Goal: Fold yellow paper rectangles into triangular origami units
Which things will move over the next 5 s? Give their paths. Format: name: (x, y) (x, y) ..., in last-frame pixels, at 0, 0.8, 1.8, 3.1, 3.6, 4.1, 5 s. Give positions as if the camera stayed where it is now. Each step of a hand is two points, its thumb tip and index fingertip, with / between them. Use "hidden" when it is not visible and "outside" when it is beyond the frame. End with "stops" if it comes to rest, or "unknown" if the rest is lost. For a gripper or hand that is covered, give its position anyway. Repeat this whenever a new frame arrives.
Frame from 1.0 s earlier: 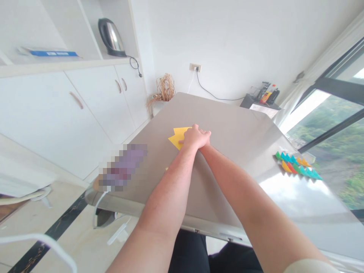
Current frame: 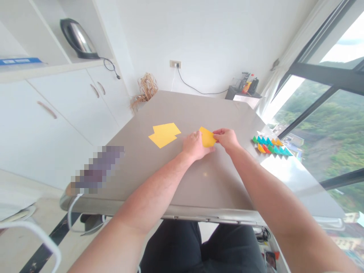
yellow folded paper: (208, 137) (211, 142) (212, 141) (214, 147) stops
left hand: (215, 149)/(203, 136) (215, 153)/(209, 143) (213, 151)/(210, 140) (215, 141)/(211, 143) stops
right hand: (214, 138)/(213, 134) (219, 144)/(218, 139) (220, 141)/(219, 139) (216, 138)/(217, 138) stops

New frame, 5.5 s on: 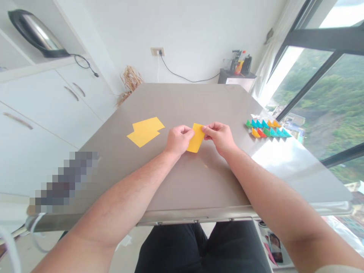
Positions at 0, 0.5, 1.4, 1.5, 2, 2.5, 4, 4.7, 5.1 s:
yellow folded paper: (196, 138) (197, 137) (194, 133) (191, 131) (190, 129) (187, 129) (196, 151) (198, 152) (196, 147)
left hand: (193, 133)/(193, 136) (193, 131)/(193, 135) (188, 128)/(189, 132) (187, 127)/(187, 130) (184, 126)/(184, 129) (182, 126)/(182, 128) (198, 141)/(195, 140) (196, 140)/(196, 142) (194, 135)/(194, 139)
right hand: (201, 127)/(204, 131) (199, 129)/(202, 132) (194, 134)/(200, 139) (194, 136)/(198, 141) (195, 138)/(198, 143) (193, 140)/(197, 145) (197, 144)/(206, 148) (200, 145)/(207, 148) (197, 142)/(199, 146)

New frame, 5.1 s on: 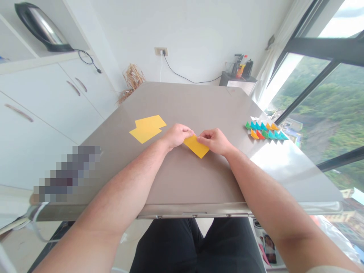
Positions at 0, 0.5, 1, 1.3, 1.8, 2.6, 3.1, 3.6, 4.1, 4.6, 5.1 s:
yellow folded paper: (197, 146) (196, 142) (194, 137) (195, 136) (196, 136) (197, 142) stops
left hand: (195, 133)/(195, 137) (194, 133)/(192, 136) (194, 130)/(191, 132) (193, 130)/(190, 131) (190, 128)/(188, 130) (197, 135)/(195, 138) (195, 134)/(194, 138) (195, 133)/(194, 136) (197, 135)/(195, 138) (197, 135)/(195, 137) (199, 137)/(195, 140)
right hand: (198, 140)/(200, 144) (200, 137)/(202, 142) (202, 135)/(203, 140) (205, 131)/(206, 136) (207, 132)/(209, 136) (202, 133)/(201, 133) (201, 134)/(200, 134) (202, 135)/(197, 136) (198, 138)/(200, 138) stops

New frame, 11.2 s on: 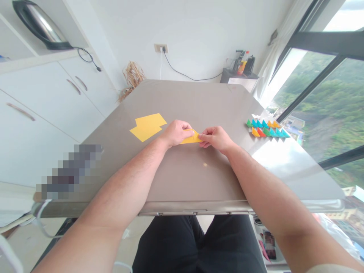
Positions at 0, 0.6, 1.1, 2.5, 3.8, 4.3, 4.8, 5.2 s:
yellow folded paper: (192, 138) (192, 134) (194, 139) (194, 143) (193, 145) (198, 132) (193, 127) (193, 126)
left hand: (194, 133)/(191, 136) (192, 130)/(190, 133) (197, 134)/(194, 137) (196, 135)/(194, 138) (198, 139)/(193, 141) (199, 134)/(196, 134) (194, 129)/(192, 129) (196, 128)/(193, 130)
right hand: (198, 138)/(202, 140) (202, 131)/(204, 133) (201, 135)/(201, 138) (200, 137)/(202, 140) (203, 134)/(204, 135) (200, 135)/(203, 138) (202, 141)/(194, 135) (197, 137)/(195, 135)

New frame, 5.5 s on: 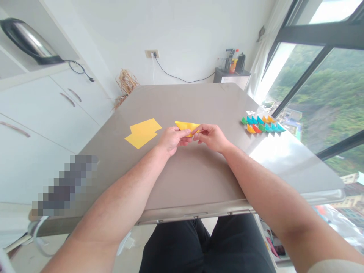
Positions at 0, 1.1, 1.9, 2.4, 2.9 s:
yellow folded paper: (188, 127) (187, 125) (193, 120) (190, 120) (189, 126)
right hand: (193, 136)/(193, 136) (192, 133)/(196, 129) (190, 129)/(196, 132) (202, 118)/(198, 129) (199, 135)/(194, 133)

